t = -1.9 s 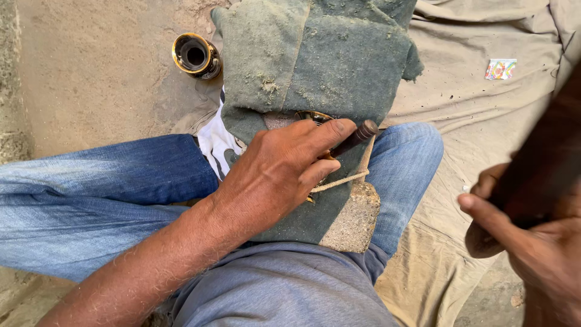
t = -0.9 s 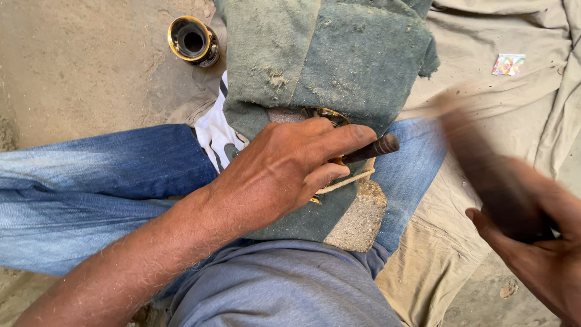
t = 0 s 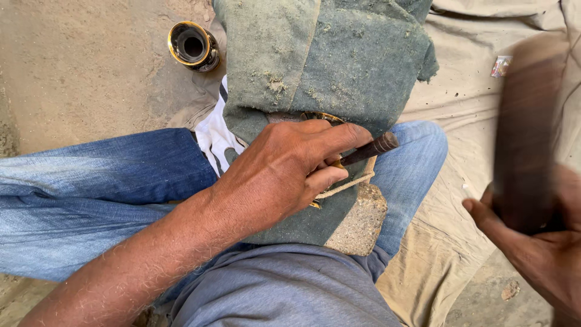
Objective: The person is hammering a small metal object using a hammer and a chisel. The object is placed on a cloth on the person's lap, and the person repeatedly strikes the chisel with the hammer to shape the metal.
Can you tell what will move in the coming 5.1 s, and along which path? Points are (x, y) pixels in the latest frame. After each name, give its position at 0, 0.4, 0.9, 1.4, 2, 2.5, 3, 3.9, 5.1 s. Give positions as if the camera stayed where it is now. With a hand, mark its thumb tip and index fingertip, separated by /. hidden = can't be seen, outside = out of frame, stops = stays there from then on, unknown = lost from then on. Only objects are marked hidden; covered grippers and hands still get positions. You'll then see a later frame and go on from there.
dark wooden mallet stick: (528, 141) (517, 148) (478, 163) (505, 156) (501, 158) (496, 174) (566, 131) (557, 159) (455, 101)
small chisel with dark ridged handle: (363, 153) (362, 151) (360, 150) (360, 152) (361, 151) (365, 152) (366, 152) (352, 118) (336, 129)
left hand: (347, 179)/(367, 139) (346, 178)/(365, 137) (345, 178)/(364, 137) (346, 179)/(364, 137) (347, 178)/(366, 135) (349, 178)/(368, 136) (349, 179)/(368, 140) (348, 158)/(359, 111) (338, 158)/(335, 108)
right hand: (468, 211)/(485, 175) (465, 205)/(476, 162) (477, 203)/(492, 188) (481, 210)/(497, 176) (484, 207)/(504, 171) (491, 208)/(516, 200) (493, 209)/(517, 172) (488, 188)/(522, 163) (460, 138)/(446, 70)

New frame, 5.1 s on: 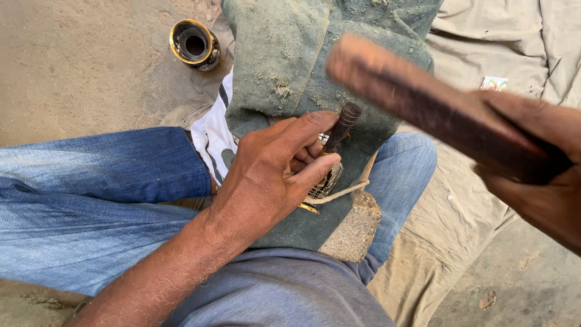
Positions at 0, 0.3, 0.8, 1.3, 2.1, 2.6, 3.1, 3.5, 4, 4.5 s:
dark wooden mallet stick: (449, 116) (453, 80) (430, 72) (406, 88) (480, 78) (457, 78) (428, 79) (426, 65) (413, 90) (456, 57)
small chisel with dark ridged handle: (336, 136) (336, 137) (339, 137) (342, 137) (329, 115) stops
left hand: (336, 165)/(336, 117) (336, 166)/(338, 117) (335, 169)/(341, 118) (336, 168)/(343, 119) (337, 141)/(331, 106) (331, 140)/(324, 93) (331, 139)/(325, 92) (331, 140)/(325, 93) (330, 142)/(325, 97) (329, 143)/(324, 98)
right hand: (451, 152)/(442, 87) (468, 159)/(480, 95) (446, 141)/(454, 66) (440, 148)/(436, 78) (474, 156)/(499, 83) (487, 137)/(490, 67) (469, 133)/(462, 59) (460, 133)/(457, 63) (454, 131)/(445, 70) (451, 126)/(439, 64)

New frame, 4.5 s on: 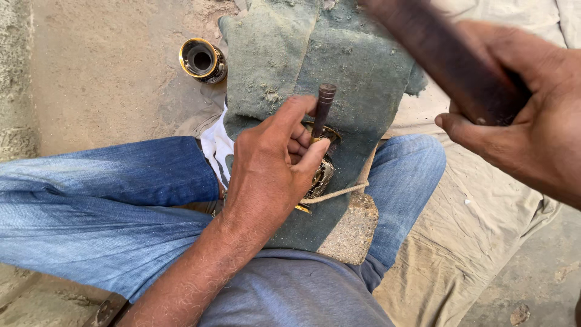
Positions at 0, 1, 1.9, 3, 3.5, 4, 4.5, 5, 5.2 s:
dark wooden mallet stick: (449, 56) (413, 73) (437, 63) (483, 70) (453, 95) (454, 78) (431, 102) (479, 66) (470, 69)
small chisel with dark ridged handle: (320, 119) (323, 123) (325, 123) (339, 127) (345, 129) (347, 126) (349, 128) stops
left hand: (327, 146)/(319, 103) (328, 150)/(322, 111) (330, 150)/(324, 110) (337, 156)/(339, 110) (338, 158)/(346, 114) (339, 157)/(348, 113) (341, 159)/(349, 117) (342, 160)/(350, 119) (342, 159)/(351, 114)
right hand: (451, 125)/(433, 64) (463, 125)/(451, 53) (467, 139)/(450, 75) (474, 154)/(474, 79) (473, 162)/(473, 90) (458, 157)/(459, 89) (464, 154)/(460, 85) (462, 155)/(457, 86) (458, 155)/(455, 84)

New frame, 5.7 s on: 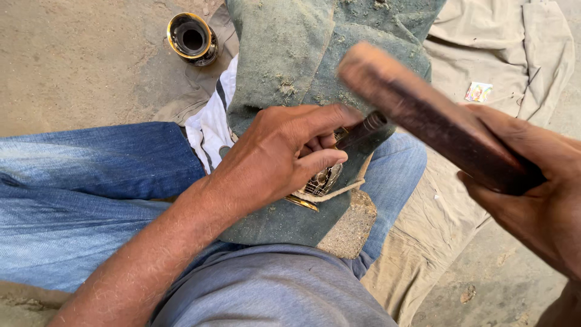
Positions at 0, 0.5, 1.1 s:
dark wooden mallet stick: (440, 123) (547, 135) (493, 151)
small chisel with dark ridged handle: (355, 135) (359, 116) (374, 134)
left hand: (343, 159)/(359, 118) (350, 151)/(364, 109) (353, 157)/(381, 120)
right hand: (459, 171)/(471, 116) (471, 199)/(507, 163) (437, 196)/(456, 177)

